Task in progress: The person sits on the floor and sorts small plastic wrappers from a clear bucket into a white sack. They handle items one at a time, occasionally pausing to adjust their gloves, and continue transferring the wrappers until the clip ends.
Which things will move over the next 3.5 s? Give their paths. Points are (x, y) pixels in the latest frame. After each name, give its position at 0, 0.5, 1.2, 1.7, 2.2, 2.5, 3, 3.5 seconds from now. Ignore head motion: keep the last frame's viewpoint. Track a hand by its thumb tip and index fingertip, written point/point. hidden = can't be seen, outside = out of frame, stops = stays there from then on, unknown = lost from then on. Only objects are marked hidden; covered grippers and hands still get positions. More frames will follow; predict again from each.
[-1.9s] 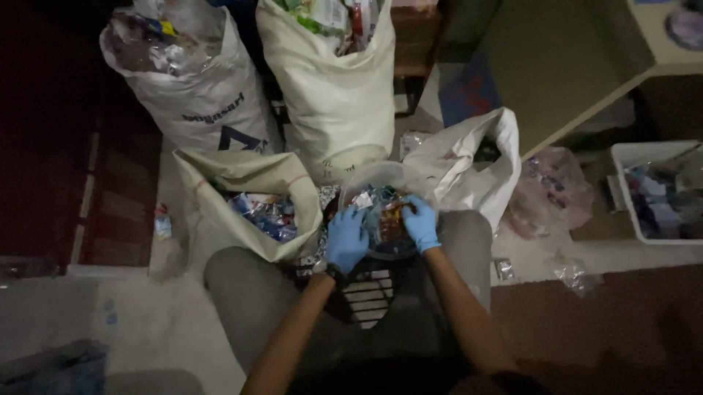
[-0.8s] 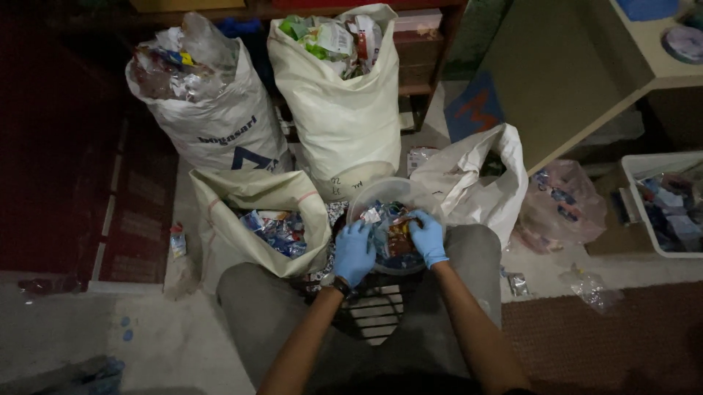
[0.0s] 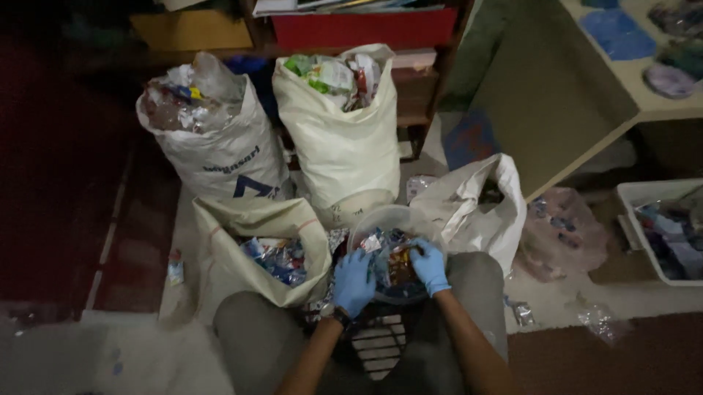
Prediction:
left hand: (373, 274)/(372, 257) (373, 273)/(372, 255) (372, 270)/(371, 251) (371, 275)/(370, 257) (345, 270)/(351, 280) (367, 274)/(366, 262) (368, 275)/(366, 255) (378, 267)/(382, 245)

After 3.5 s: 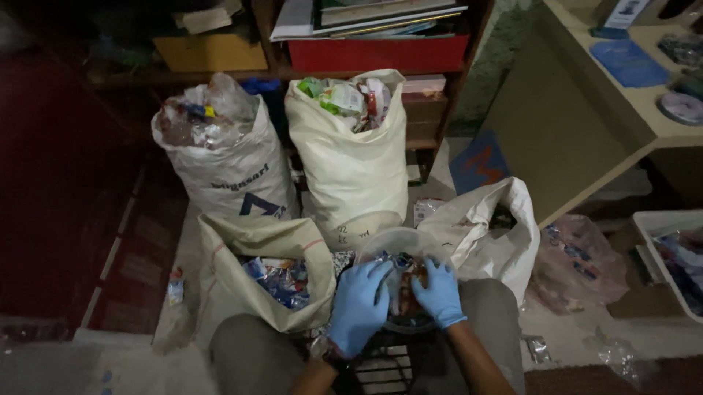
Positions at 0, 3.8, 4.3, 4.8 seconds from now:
left hand: (386, 287)/(391, 264) outside unknown
right hand: (415, 280)/(424, 259) (411, 306)/(410, 311) (412, 321)/(410, 319) (415, 314)/(414, 318)

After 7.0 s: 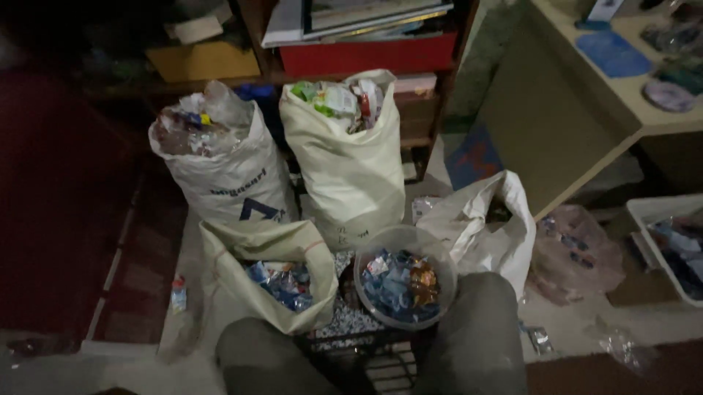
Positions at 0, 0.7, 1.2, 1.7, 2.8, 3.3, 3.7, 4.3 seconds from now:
left hand: (159, 125)/(157, 103) (106, 191)/(103, 147) (285, 344)/(303, 321) (359, 347)/(365, 343) (353, 335)/(358, 333) stops

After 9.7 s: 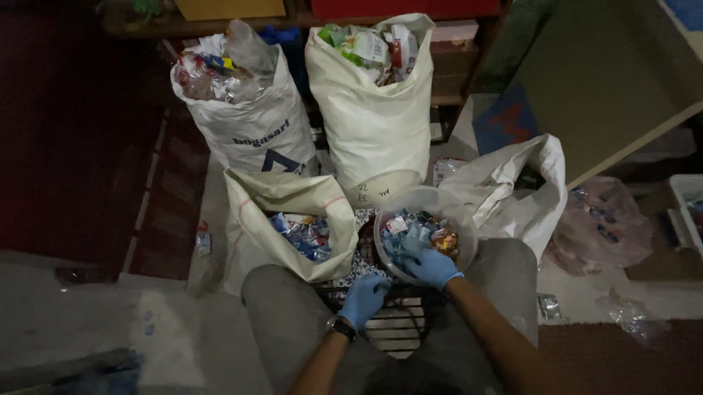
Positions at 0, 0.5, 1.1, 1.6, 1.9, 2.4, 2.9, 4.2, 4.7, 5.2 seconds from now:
orange-brown foil wrapper: (444, 240) (444, 240) (444, 240) (444, 240) (444, 240) hidden hidden (449, 255) (442, 236) (437, 231)
small blue plastic wrapper: hidden (424, 243) (416, 245) (411, 244) (374, 234) (321, 225) hidden hidden hidden hidden
pale blue plastic wrapper: hidden hidden hidden hidden hidden (424, 232) (421, 227) (319, 224) hidden hidden
left hand: (382, 287)/(389, 287) (381, 289)/(387, 290) (389, 267)/(392, 248) (410, 252)/(409, 241) (373, 235)/(378, 231) (330, 249)/(328, 229) (366, 260)/(375, 246) (315, 227)/(319, 221) (330, 240)/(327, 224) (340, 247)/(343, 232)
right hand: (407, 263)/(409, 257) (421, 250)/(421, 239) (418, 246)/(421, 242) (417, 246)/(418, 240) (432, 245)/(425, 241) (425, 242)/(421, 229) (428, 232)/(432, 228) (438, 239)/(436, 236) (450, 236)/(452, 233) (435, 239)/(439, 237)

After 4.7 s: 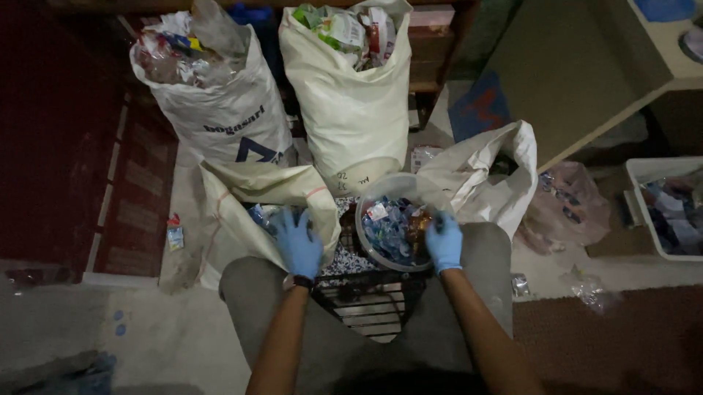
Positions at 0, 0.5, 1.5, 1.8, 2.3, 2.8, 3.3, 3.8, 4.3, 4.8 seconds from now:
orange-brown foil wrapper: (420, 225) (416, 219) (395, 232) (393, 229) (404, 241) (401, 239) (410, 241) (408, 244) (385, 234) (294, 228)
left hand: (311, 230)/(307, 214) (321, 236)/(324, 222) (378, 225)/(380, 228) (388, 233)/(379, 222) (398, 249)/(403, 240) (395, 237)/(400, 227) (407, 241)/(411, 228) (420, 257)/(424, 216) (378, 234)/(384, 224) (296, 234)/(289, 239)
right hand: (431, 223)/(433, 220) (416, 227)/(420, 224) (407, 239)/(407, 235) (408, 233)/(403, 226) (403, 234)/(397, 228) (409, 230)/(405, 222) (410, 231)/(408, 221) (408, 232)/(410, 224) (416, 228)/(406, 222) (408, 234)/(405, 229)

